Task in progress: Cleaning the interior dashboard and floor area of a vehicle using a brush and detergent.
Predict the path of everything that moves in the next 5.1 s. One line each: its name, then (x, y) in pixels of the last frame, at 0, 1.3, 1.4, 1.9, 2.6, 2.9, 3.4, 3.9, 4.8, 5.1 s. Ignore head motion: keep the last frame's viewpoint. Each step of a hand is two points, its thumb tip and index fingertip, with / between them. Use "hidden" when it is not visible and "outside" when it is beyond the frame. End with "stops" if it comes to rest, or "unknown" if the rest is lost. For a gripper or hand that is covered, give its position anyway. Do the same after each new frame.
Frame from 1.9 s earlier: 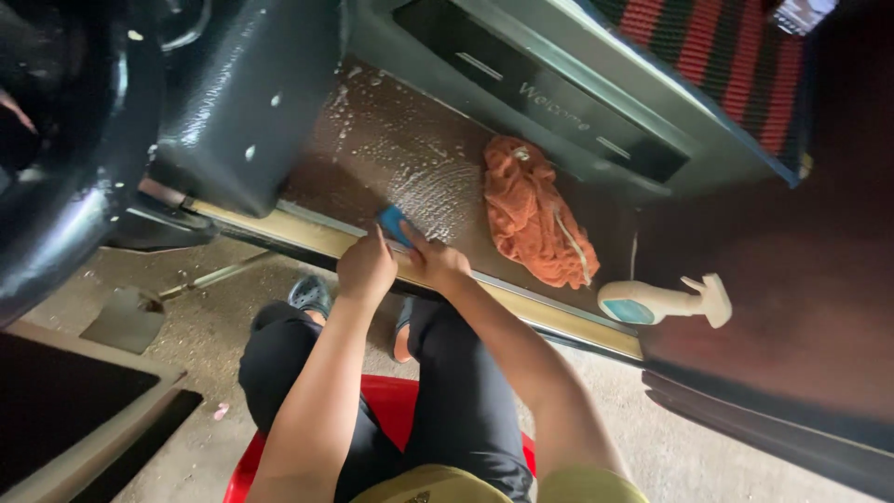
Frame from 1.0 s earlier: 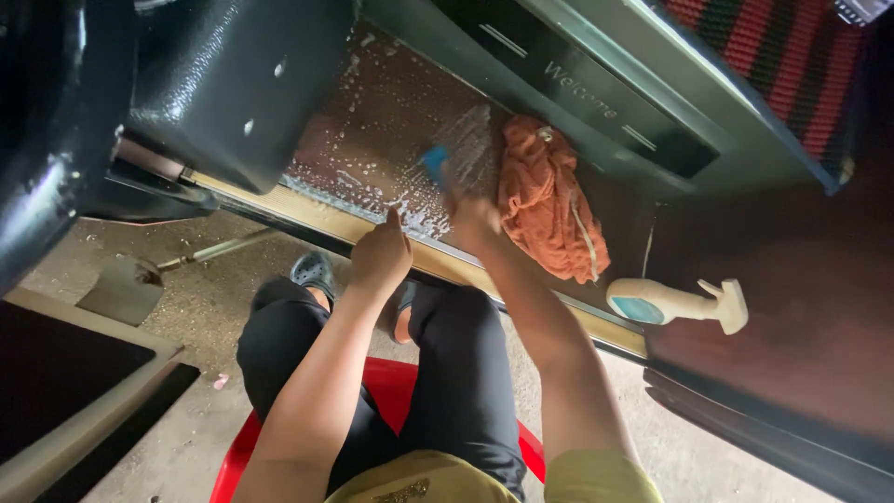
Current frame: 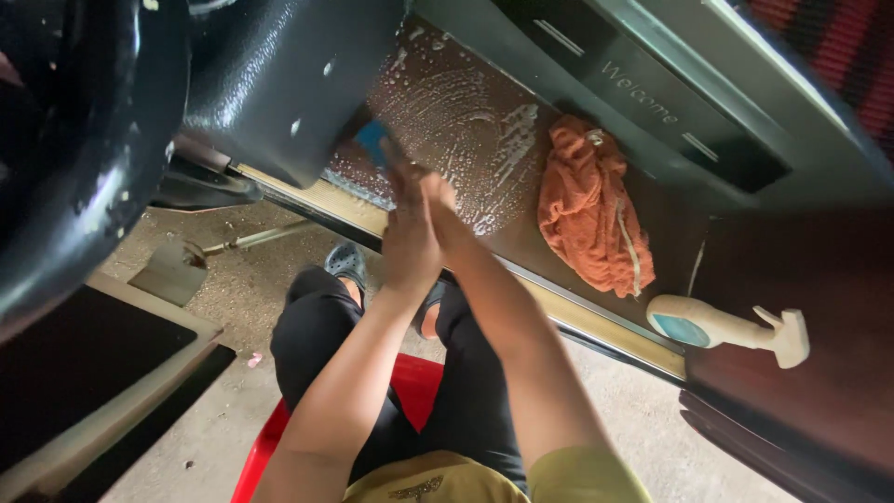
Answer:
blue scrub brush with red handle: (374, 142) (344, 200) (325, 201) (462, 262) (401, 192) (367, 142) (398, 78) (411, 41) (520, 119) (461, 89)
left hand: (437, 228)/(409, 175) (324, 233)/(318, 199) (315, 240)/(310, 203) (458, 287)/(447, 255) (394, 227)/(379, 194) (365, 180)/(347, 137) (396, 112)/(378, 73) (408, 78)/(395, 33) (503, 139)/(501, 102) (451, 119)/(444, 87)
right hand: (419, 169)/(432, 168) (414, 281)/(422, 240) (418, 279)/(424, 240) (468, 243)/(478, 222) (453, 246)/(457, 221) (444, 247)/(451, 220) (431, 252)/(434, 226) (433, 253)/(434, 227) (480, 220)/(485, 205) (493, 221)/(501, 207)

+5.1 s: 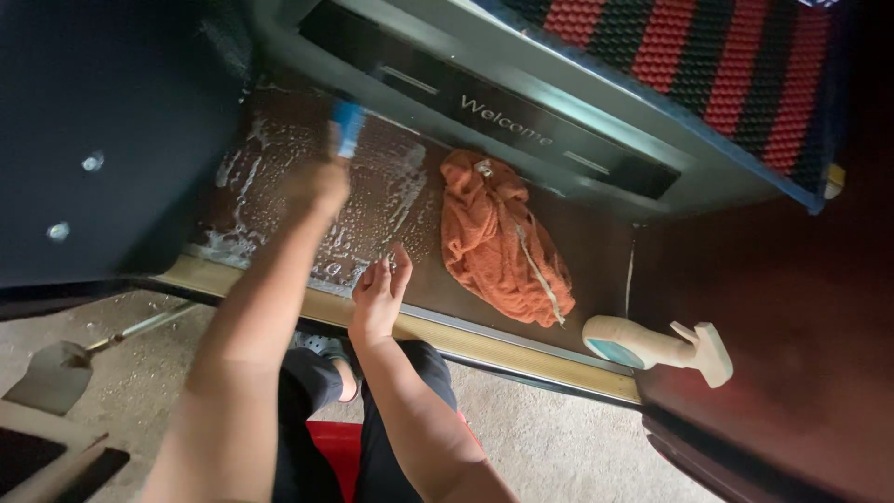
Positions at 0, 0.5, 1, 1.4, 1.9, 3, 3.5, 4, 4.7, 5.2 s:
blue scrub brush with red handle: (345, 129) (421, 166) (440, 154) (430, 172) (289, 222) (346, 283) (348, 262) (135, 174) (103, 200) (145, 196)
left hand: (341, 160)/(328, 129) (400, 188)/(396, 167) (430, 179)/(432, 146) (415, 191)/(416, 167) (295, 247)/(270, 209) (355, 301)/(365, 295) (247, 368)/(242, 342) outside outside (17, 195)/(5, 195)
right hand: (382, 262)/(394, 245) (390, 253)/(396, 237) (400, 250)/(401, 234) (404, 244)/(401, 228) (379, 278)/(376, 267) (340, 312)/(339, 290) (349, 286)/(369, 266) (160, 247)/(185, 177) (123, 264)/(154, 198) (131, 253)/(169, 194)

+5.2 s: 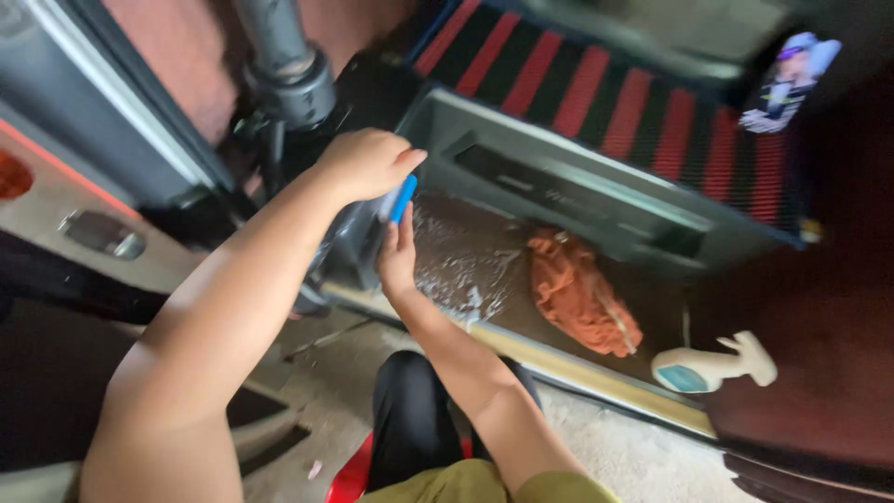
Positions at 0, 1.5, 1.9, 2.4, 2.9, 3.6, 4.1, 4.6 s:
blue scrub brush with red handle: (401, 200) (490, 294) (432, 278) (418, 211) (415, 195) (359, 220) (363, 230) (400, 189)
left hand: (422, 154)/(398, 167) (406, 180)/(394, 177) (425, 166)/(407, 170) (438, 160)/(416, 161) (428, 158)/(410, 157) (399, 118)/(395, 93) (401, 124)/(401, 99) (393, 112)/(397, 92)
right hand: (391, 225)/(407, 203) (489, 319)/(505, 295) (425, 297)/(433, 281) (406, 232)/(423, 214) (405, 211)/(424, 190) (366, 251)/(373, 213) (366, 258)/(382, 223) (392, 216)/(412, 186)

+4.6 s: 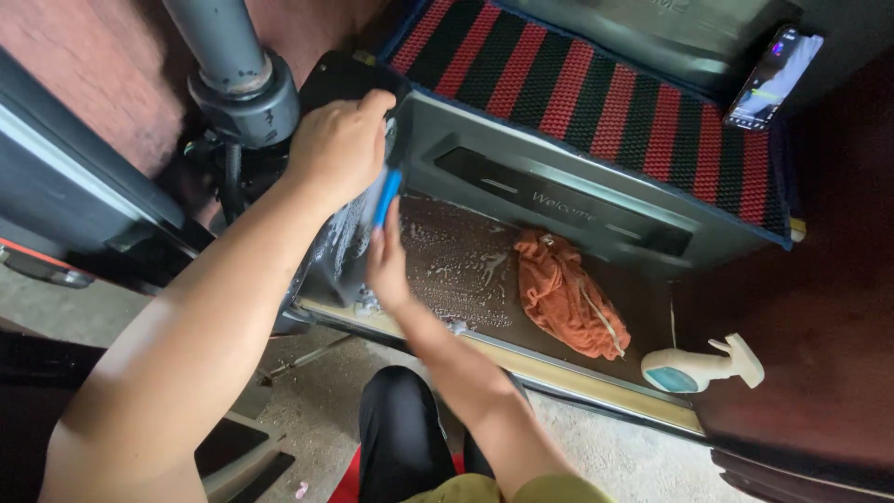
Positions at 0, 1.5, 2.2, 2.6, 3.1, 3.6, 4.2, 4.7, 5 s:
blue scrub brush with red handle: (384, 198) (412, 125) (393, 269) (417, 271) (406, 215) (415, 186) (415, 170) (414, 154) (406, 176)
left hand: (381, 121)/(386, 99) (377, 152)/(376, 152) (401, 183)/(394, 185) (411, 172)/(394, 175) (409, 181)/(393, 185) (402, 180)/(388, 181) stops
right hand: (375, 227)/(397, 194) (401, 155)/(420, 131) (400, 284)/(408, 261) (419, 301)/(425, 279) (398, 233)/(411, 215) (402, 214)/(415, 197) (398, 192)/(408, 183) (393, 178)/(403, 166) (403, 200)/(402, 190)

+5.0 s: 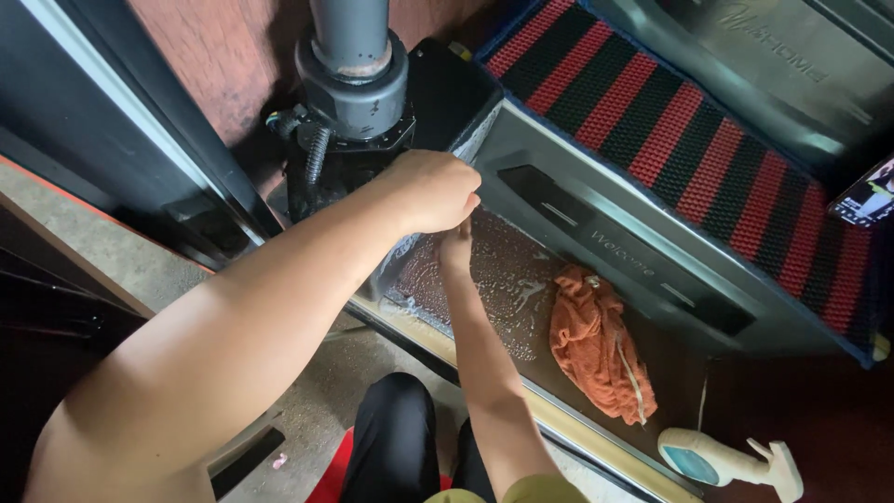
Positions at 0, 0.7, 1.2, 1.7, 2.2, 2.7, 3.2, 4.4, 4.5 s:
blue scrub brush with red handle: (469, 185) (435, 234) (409, 270) (400, 287) (407, 303) (405, 301) (387, 301) (370, 293) (387, 279)
left hand: (473, 202)/(458, 198) (479, 207)/(460, 202) (479, 203)/(462, 199) (481, 206)/(458, 203) (411, 378)/(395, 361) (394, 341)/(383, 344) (374, 337)/(359, 342) (363, 337)/(354, 339) (375, 321)/(368, 326)
right hand: (458, 207)/(458, 196) (432, 237)/(453, 217) (396, 289)/(422, 266) (387, 316)/(414, 284) (402, 335)/(429, 292) (408, 393)/(417, 336) (450, 385)/(444, 366) (441, 390)/(437, 376) (442, 387)/(438, 374)

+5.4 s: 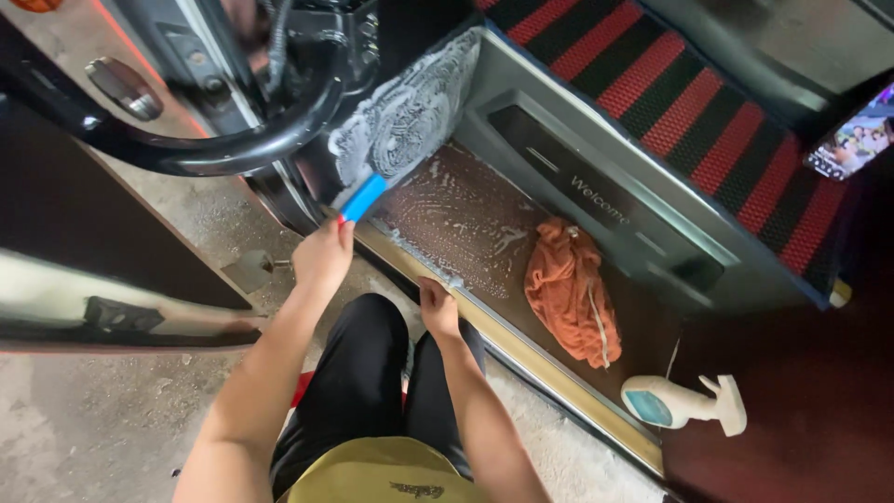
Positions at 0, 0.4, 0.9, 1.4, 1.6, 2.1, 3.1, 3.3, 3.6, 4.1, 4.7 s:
blue scrub brush with red handle: (362, 197) (380, 199) (380, 209) (376, 210) (408, 174) (354, 217) (391, 202) (383, 205) (388, 212) (421, 177) (436, 155)
left hand: (350, 222)/(339, 229) (367, 221)/(356, 226) (370, 230)/(359, 234) (366, 227)/(354, 237) (399, 194)/(387, 209) (346, 238)/(332, 247) (384, 220)/(378, 225) (378, 224)/(366, 229) (379, 231)/(369, 236) (413, 194)/(406, 202) (430, 176)/(420, 175)

